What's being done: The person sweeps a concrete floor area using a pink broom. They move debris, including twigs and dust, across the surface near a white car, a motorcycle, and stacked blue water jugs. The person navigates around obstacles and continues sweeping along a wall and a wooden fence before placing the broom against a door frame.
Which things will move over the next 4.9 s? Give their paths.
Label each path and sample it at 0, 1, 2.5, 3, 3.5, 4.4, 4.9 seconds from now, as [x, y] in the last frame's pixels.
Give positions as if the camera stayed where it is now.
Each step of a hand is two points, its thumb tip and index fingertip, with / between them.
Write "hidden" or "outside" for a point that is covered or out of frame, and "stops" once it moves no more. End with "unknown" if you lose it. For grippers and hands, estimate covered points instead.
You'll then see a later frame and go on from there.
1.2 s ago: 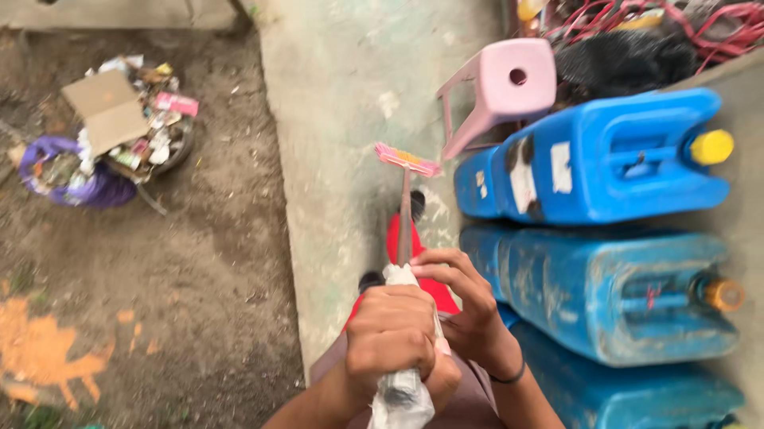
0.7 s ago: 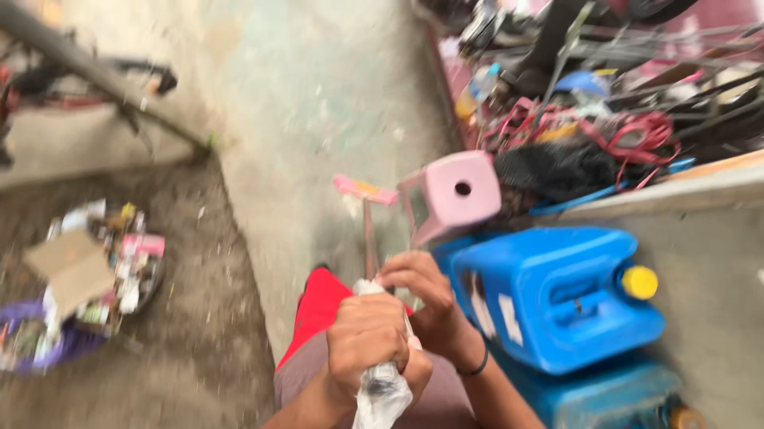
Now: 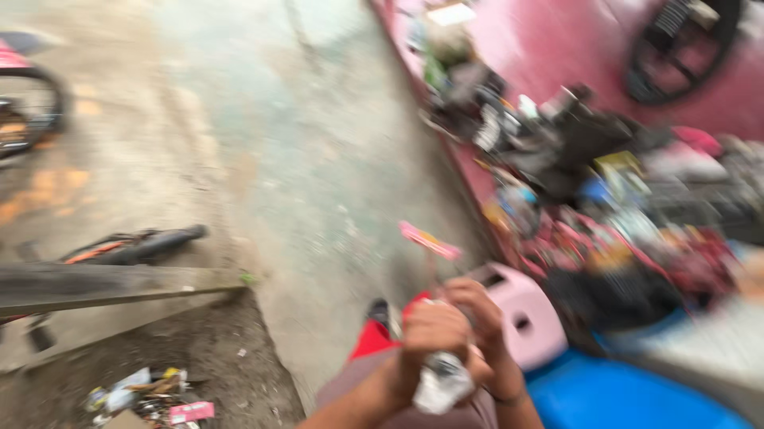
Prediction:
pink broom with plastic-wrapped handle: [434, 286] outside outside outside outside outside outside
left hand: [483, 364]/[449, 359] outside outside outside outside outside outside
right hand: [441, 325]/[451, 304] [397, 14]/outside outside outside outside outside outside

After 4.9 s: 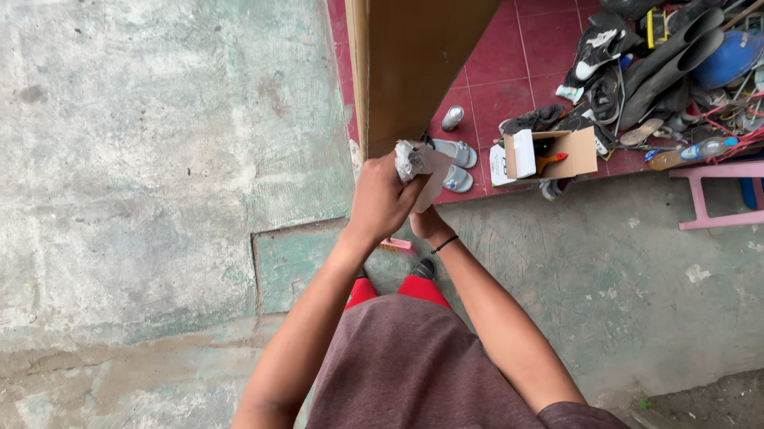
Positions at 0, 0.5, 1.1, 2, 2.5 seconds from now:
pink broom with plastic-wrapped handle: [409, 203] [413, 183] [419, 190] [401, 187] [401, 187]
left hand: [419, 175]/[418, 165] [427, 172]/[388, 167] [423, 182]/[421, 163] [423, 244]/[410, 207] [446, 293]/[455, 250]
right hand: [402, 194]/[396, 169] [414, 174]/[402, 160] [410, 183]/[399, 184] [452, 203]/[419, 196] [498, 240]/[418, 218]

